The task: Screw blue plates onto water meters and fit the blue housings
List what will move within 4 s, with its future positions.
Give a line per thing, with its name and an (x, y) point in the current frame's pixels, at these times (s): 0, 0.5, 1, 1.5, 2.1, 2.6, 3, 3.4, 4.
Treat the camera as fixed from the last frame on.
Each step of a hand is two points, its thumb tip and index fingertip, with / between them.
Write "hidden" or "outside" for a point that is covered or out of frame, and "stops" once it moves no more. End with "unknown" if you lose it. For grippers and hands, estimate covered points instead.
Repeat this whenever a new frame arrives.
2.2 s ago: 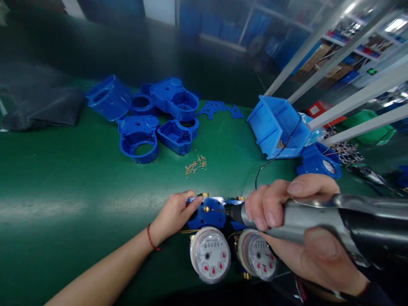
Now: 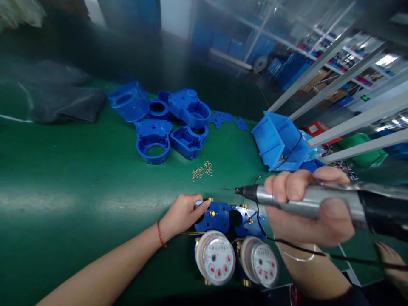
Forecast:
electric screwdriver: (338, 204) (278, 159) (289, 160) (340, 195) (380, 221) (383, 226) (384, 232) (347, 261) (317, 258)
water meter with blue plate: (215, 252) (215, 251) (214, 252) (214, 252) (214, 252) (214, 252) (214, 252) (211, 234) (211, 234)
small screw: hidden hidden hidden (213, 195) (221, 207) (221, 208) (225, 219) hidden hidden
left hand: (210, 203)/(198, 214) (208, 202)/(197, 213) (201, 192)/(200, 192) (214, 199)/(213, 194) (218, 210)/(224, 208) (217, 213)/(223, 210) (217, 220)/(221, 209) (253, 297)/(250, 275) (245, 275)/(242, 271)
right hand: (318, 200)/(316, 178) (263, 157)/(263, 151) (280, 156)/(274, 150) (397, 194)/(347, 170) outside/(389, 189) outside/(394, 192) outside/(396, 195) (337, 268)/(325, 231) (294, 267)/(290, 231)

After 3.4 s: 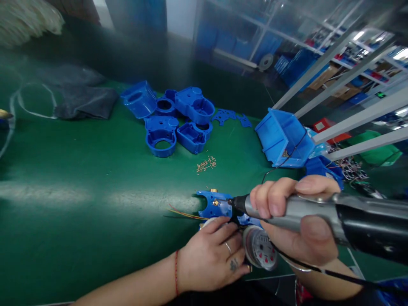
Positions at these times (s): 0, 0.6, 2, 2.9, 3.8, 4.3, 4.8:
electric screwdriver: (328, 219) (304, 219) (271, 197) (354, 133) (260, 158) stops
water meter with blue plate: (214, 221) (213, 221) (214, 221) (213, 221) (203, 247) stops
blue plastic housing: (161, 135) (161, 135) (161, 135) (161, 135) (162, 132) (195, 177) (231, 210)
left hand: (252, 273)/(250, 255) (245, 255)/(242, 252) (242, 254)/(242, 250) (240, 256)/(238, 254) (167, 146)/(164, 147) (145, 183)/(163, 196) (225, 260)/(244, 253)
right hand: (318, 223)/(311, 195) (283, 226)/(281, 198) (241, 195)/(248, 178) (326, 125)/(304, 125) (224, 165)/(224, 152) (221, 174)/(243, 121) (252, 228)/(257, 189)

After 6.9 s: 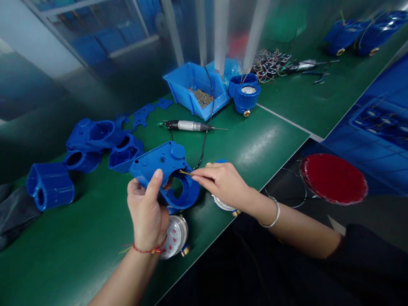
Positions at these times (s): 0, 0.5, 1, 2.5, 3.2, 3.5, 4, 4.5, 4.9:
blue plastic housing: (166, 174) (169, 175) (169, 177) (207, 188) (206, 187) (217, 183) (220, 184) (220, 186) (224, 187)
left hand: (161, 168)/(151, 175) (166, 171)/(154, 176) (165, 175)/(161, 178) (186, 184)/(186, 169) (196, 167)/(192, 178) (201, 169)/(198, 183) (195, 159)/(196, 174) (212, 197)/(190, 176) (216, 190)/(194, 170)
right hand: (193, 179)/(191, 179) (189, 176)/(195, 183) (191, 178)/(195, 183) (220, 158)/(199, 168) (238, 133)/(215, 150) (235, 172)/(231, 144) (227, 171)/(222, 154) (229, 168)/(227, 157) (232, 171)/(231, 160)

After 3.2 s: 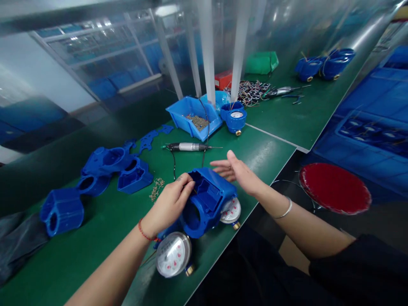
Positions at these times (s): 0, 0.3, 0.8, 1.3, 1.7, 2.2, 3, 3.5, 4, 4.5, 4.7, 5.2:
water meter with blue plate: (173, 252) (173, 252) (173, 252) (173, 252) (173, 252) (173, 252) (173, 252) (174, 249) (175, 247) (177, 245) (175, 249) (158, 269)
water meter with blue plate: (229, 209) (229, 209) (229, 209) (224, 201) (226, 203) (226, 206) (226, 212) (269, 154) (261, 132) (255, 114) stops
blue plastic housing: (205, 200) (214, 196) (218, 198) (219, 199) (223, 200) (221, 202) (220, 203) (265, 149) (259, 129) (254, 113) stops
left hand: (195, 182)/(193, 192) (199, 184)/(198, 197) (194, 176)/(196, 189) (212, 210)/(191, 192) (215, 203)/(195, 186) (212, 202)/(191, 196) (217, 202)/(195, 192) unknown
right hand: (227, 152)/(211, 166) (228, 185)/(225, 161) (223, 184)/(218, 170) (225, 182)/(223, 172) (229, 184)/(228, 175) (224, 186)/(223, 174) (226, 198)/(227, 190) (275, 146)/(272, 148) unknown

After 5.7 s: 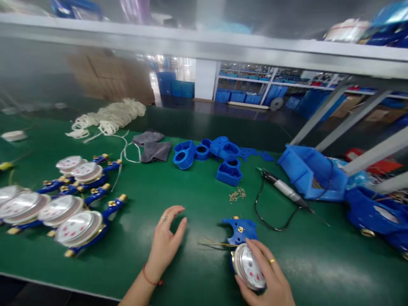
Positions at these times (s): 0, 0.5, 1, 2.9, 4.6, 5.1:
water meter with blue plate: (247, 260) (261, 271) stops
blue plastic housing: (224, 149) (224, 149) (216, 155) (199, 190) (211, 203) (214, 206)
left hand: (184, 219)/(185, 212) (197, 194)/(195, 186) (195, 193)/(192, 185) (189, 188)/(201, 189) (205, 218)/(213, 217) (217, 236)/(215, 209)
right hand: (243, 273)/(248, 243) (239, 176)/(241, 163) (222, 165)/(220, 164) unknown

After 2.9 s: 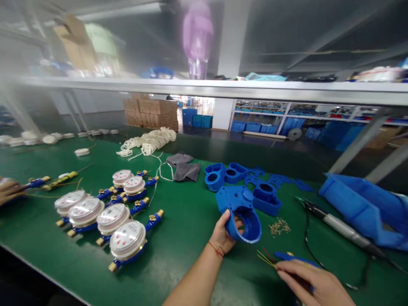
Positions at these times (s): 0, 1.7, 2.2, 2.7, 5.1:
blue plastic housing: (238, 212) (260, 229) (263, 232) (314, 277) (324, 294)
left hand: (229, 207)/(239, 212) (259, 243)/(261, 246) (276, 270)/(262, 236) outside/(285, 235) (316, 257)/(298, 257)

